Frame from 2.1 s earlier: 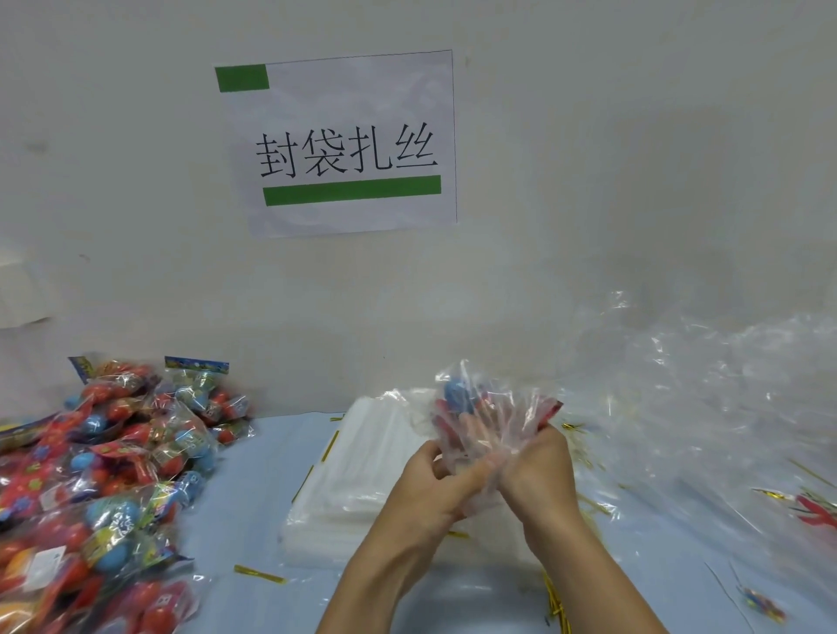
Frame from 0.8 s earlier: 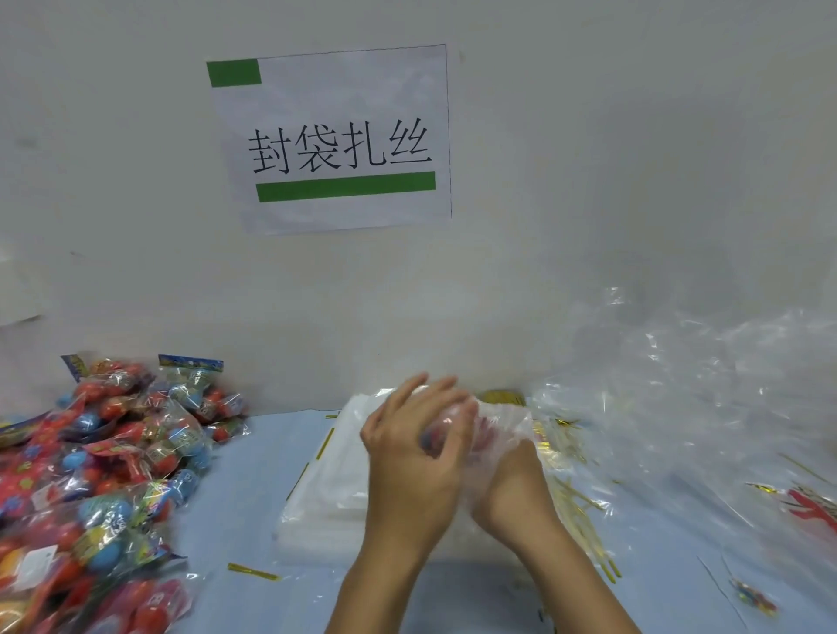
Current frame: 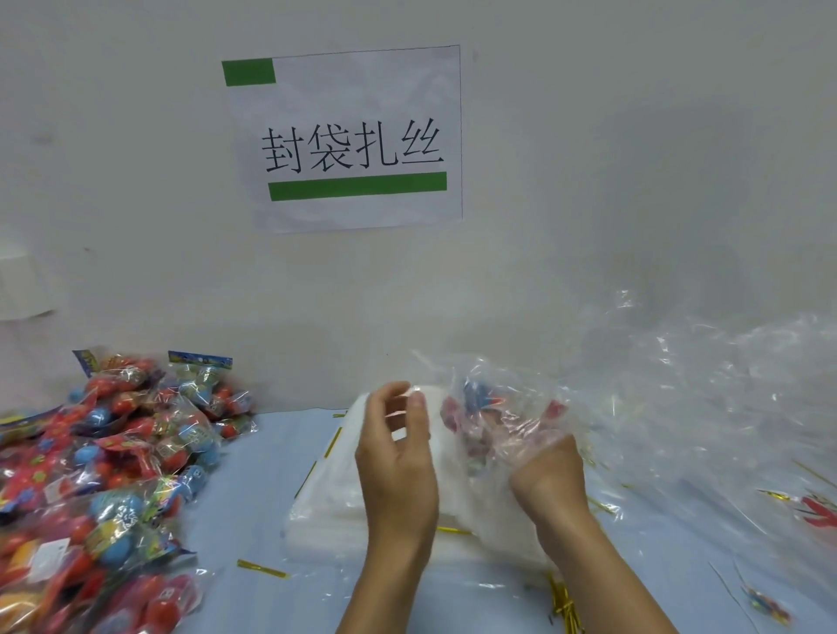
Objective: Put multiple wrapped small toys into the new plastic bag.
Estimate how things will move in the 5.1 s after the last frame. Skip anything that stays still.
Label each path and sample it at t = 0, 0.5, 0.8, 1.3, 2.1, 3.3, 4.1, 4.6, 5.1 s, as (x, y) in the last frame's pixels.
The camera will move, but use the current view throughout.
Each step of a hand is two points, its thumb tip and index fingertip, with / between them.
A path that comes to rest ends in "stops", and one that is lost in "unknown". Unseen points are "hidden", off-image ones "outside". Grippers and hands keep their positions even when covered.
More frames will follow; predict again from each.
clear plastic bag: (504, 421) (473, 423) (457, 432) (383, 426) (496, 441) (511, 427) (509, 434) (512, 450) (522, 462)
toy egg pack with red header: (497, 418) (454, 419) (440, 432) (370, 429) (488, 441) (508, 460) (515, 480) (520, 493) (525, 504)
left hand: (411, 393)/(417, 387) (459, 413)/(471, 412) (432, 408)/(454, 407) (340, 412)/(371, 397) (401, 409)/(393, 370) (402, 415)/(414, 423) (440, 428)/(427, 387) (475, 393)/(443, 445) (428, 414)/(490, 386)
right hand: (501, 451)/(505, 456) (450, 408)/(441, 417) (433, 417)/(421, 428) (495, 407)/(488, 400) (518, 433)/(514, 440) (589, 315)/(589, 333) (590, 313)/(584, 323) (568, 332)/(568, 334) (570, 354)/(526, 328)

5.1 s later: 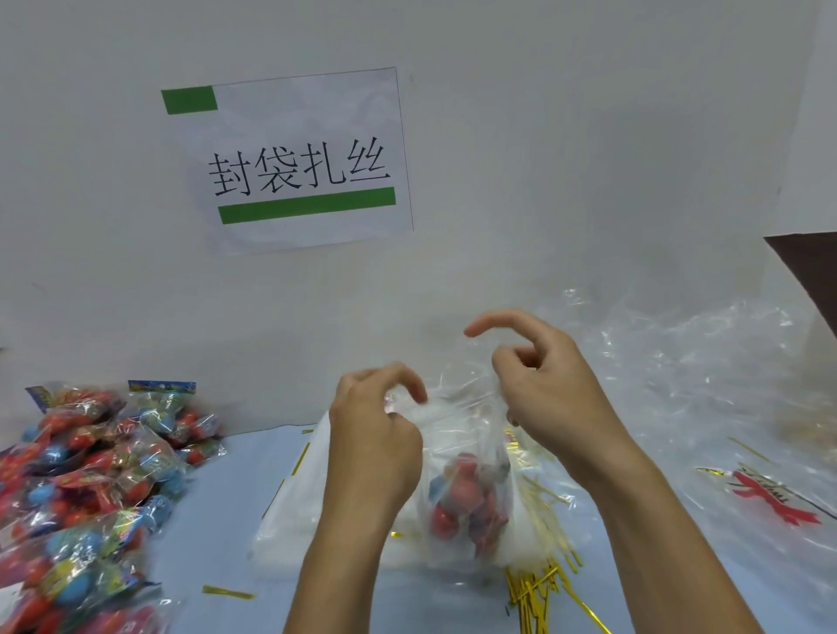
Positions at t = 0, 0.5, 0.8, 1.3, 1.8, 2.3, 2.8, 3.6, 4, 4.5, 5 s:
clear plastic bag: (464, 464) (442, 454) (431, 469) (443, 493) (448, 511) (433, 557) (428, 550) (404, 531) (437, 454) (445, 434) (461, 460)
toy egg pack with red header: (467, 503) (433, 504) (431, 513) (440, 546) (441, 549) (431, 567) (419, 569) (407, 550) (428, 476) (436, 459) (452, 480)
left hand: (377, 426)/(431, 394) (384, 377)/(422, 353) (354, 391)/(408, 395) (468, 415)/(443, 447) (390, 471)/(383, 475) (388, 470)/(393, 475) (426, 480)/(411, 516) (406, 412)/(421, 432) (429, 468)/(410, 399) (398, 423)/(407, 435) (430, 423)/(439, 439)
right hand: (505, 358)/(460, 337) (498, 352)/(473, 349) (507, 379)/(451, 384) (465, 391)/(438, 392) (510, 418)/(439, 438) (440, 506)/(476, 490) (413, 459)/(472, 484) (428, 490)/(431, 477) (481, 452)/(469, 458) (460, 410)/(469, 384) (467, 437)/(449, 460)

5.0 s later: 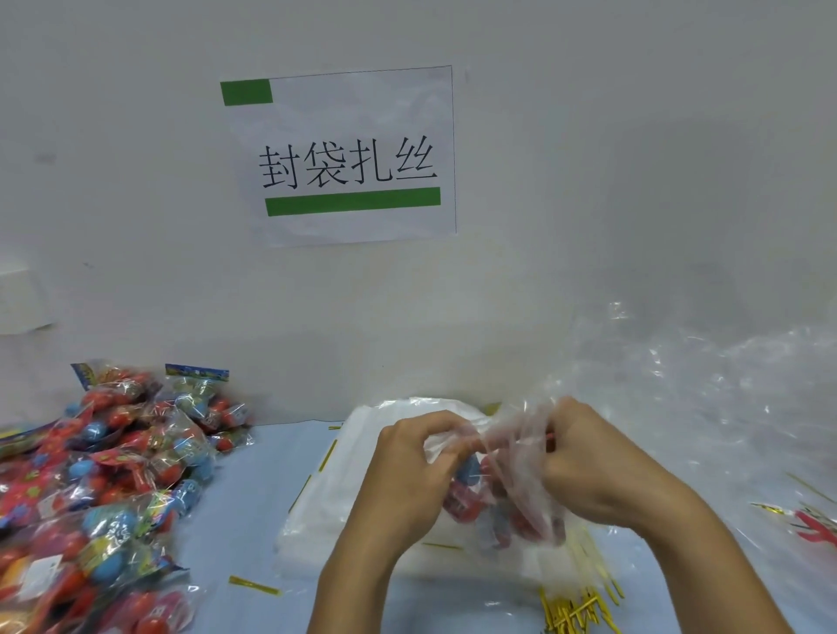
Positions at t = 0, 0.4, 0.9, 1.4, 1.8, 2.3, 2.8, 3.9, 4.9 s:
clear plastic bag: (507, 473) (506, 485) (502, 482) (458, 396) (479, 399) (599, 497) stops
toy egg pack with red header: (497, 494) (483, 508) (480, 510) (449, 431) (466, 425) (594, 496) stops
bunch of wrapped toy egg packs: hidden hidden hidden hidden hidden hidden (189, 431) (418, 451) (441, 406)
left hand: (471, 431)/(482, 449) (460, 436)/(487, 443) (442, 477)/(455, 443) (384, 423)/(383, 428) (410, 433)/(416, 428) (370, 484)/(362, 421) (249, 438)/(219, 397) (418, 434)/(388, 400) (399, 401)/(415, 415)
right hand: (511, 449)/(491, 472) (502, 502)/(519, 498) (506, 486)/(476, 500) (566, 378)/(543, 378) (477, 415)/(473, 405) (547, 407)/(538, 370) (629, 405)/(636, 333) (435, 423)/(431, 423) (447, 414)/(427, 397)

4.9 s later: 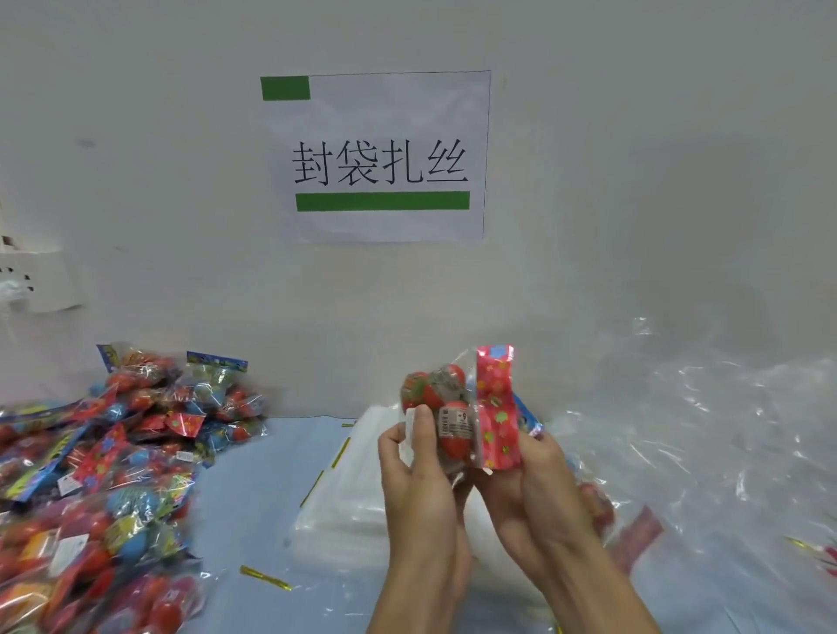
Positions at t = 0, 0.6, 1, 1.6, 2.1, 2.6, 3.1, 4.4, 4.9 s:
clear plastic bag: (621, 523) (621, 523) (621, 523) (621, 523) (658, 545) (614, 542) (611, 560) (622, 457) (529, 406)
toy egg pack with red header: (615, 523) (615, 523) (615, 523) (615, 523) (657, 555) (612, 539) (613, 557) hidden hidden
bunch of wrapped toy egg packs: (464, 412) (442, 449) (452, 454) (585, 392) (720, 393) (693, 406) (699, 490) (609, 435) (466, 466)
left hand: (422, 404)/(436, 419) (460, 413)/(413, 404) (439, 414)/(426, 404) (426, 391)/(452, 394) (623, 468)/(609, 528) (546, 456)/(568, 412) (538, 471)/(589, 497) (667, 428)/(631, 426) (589, 413)/(615, 406)
right hand: (471, 421)/(450, 402) (461, 423)/(458, 423) (460, 418)/(454, 410) (596, 370)/(583, 369) (723, 355)/(750, 347) (677, 386)/(681, 334) (661, 449)/(671, 423) (574, 436)/(584, 427) (541, 437)/(546, 450)

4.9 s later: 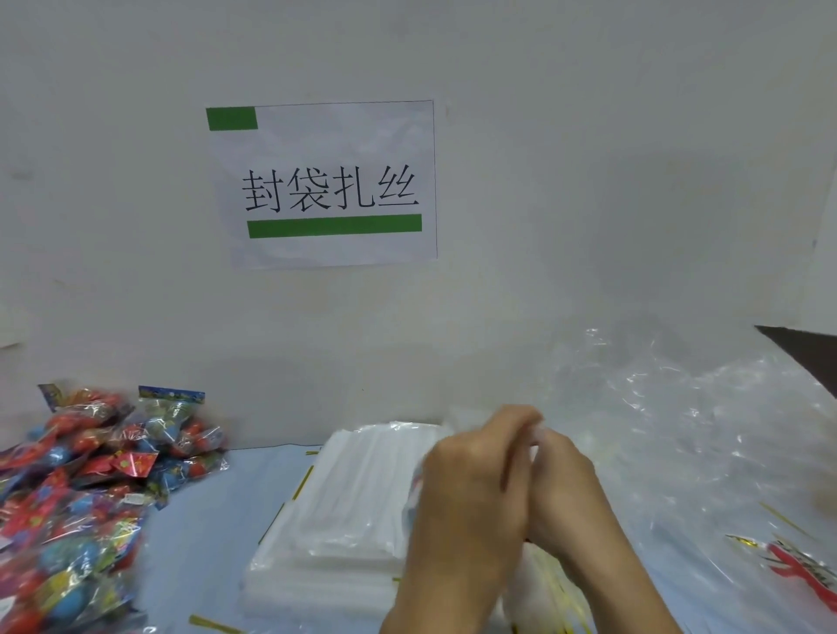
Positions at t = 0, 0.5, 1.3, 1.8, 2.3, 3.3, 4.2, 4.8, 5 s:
clear plastic bag: (458, 431) (492, 490) (482, 491) (541, 432) (486, 480) (444, 554) (463, 559) (392, 481) (395, 482)
toy egg pack with red header: hidden (505, 504) (499, 520) (505, 528) (512, 537) outside hidden hidden hidden
bunch of wrapped toy egg packs: (418, 490) (509, 441) (491, 441) (484, 458) (477, 478) (427, 575) (464, 598) (415, 517) (421, 523)
left hand: (526, 431)/(549, 423) (474, 448)/(467, 439) (447, 431)/(455, 448) (579, 464)/(573, 480) (440, 390)/(447, 424) (373, 409)/(372, 430) (522, 592)/(533, 495) (387, 423)/(397, 435) (393, 422)/(404, 428)
right hand: (492, 455)/(496, 469) (519, 412)/(536, 429) (457, 431)/(499, 421) unknown

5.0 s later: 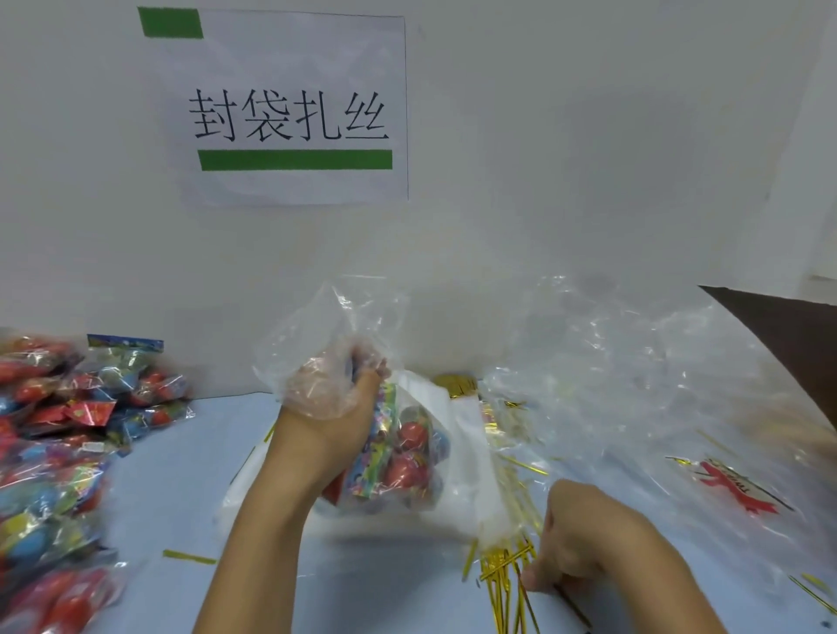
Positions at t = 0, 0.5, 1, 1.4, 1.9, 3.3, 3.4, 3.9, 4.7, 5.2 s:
clear plastic bag: (366, 405) (365, 413) (376, 424) (374, 424) (402, 445) (486, 561) (481, 561) (465, 505) (453, 467) (488, 463)
bunch of wrapped toy egg packs: (392, 451) (388, 458) (396, 469) (389, 467) (411, 487) (471, 580) (466, 580) (458, 541) (456, 504) (492, 518)
gold twist tie: (562, 595) (567, 592) (563, 582) (566, 589) (527, 396) (540, 385) (542, 393) hidden hidden hidden
left hand: (364, 358)/(375, 364) (370, 360)/(379, 367) (387, 374)/(388, 391) (382, 369)/(378, 387) (428, 392)/(432, 383) (504, 473)/(509, 456) (497, 483)/(514, 499) (469, 444)/(487, 430) (447, 392)/(468, 421) (498, 411)/(520, 410)
right hand: (514, 588)/(549, 549) (530, 594)/(561, 546) (546, 575)/(571, 568) (546, 596)/(573, 559) (518, 394)/(520, 396) (551, 376)/(543, 379) (553, 387)/(543, 387) (463, 437)/(462, 384) (489, 398)/(470, 363) (442, 490)/(433, 433)

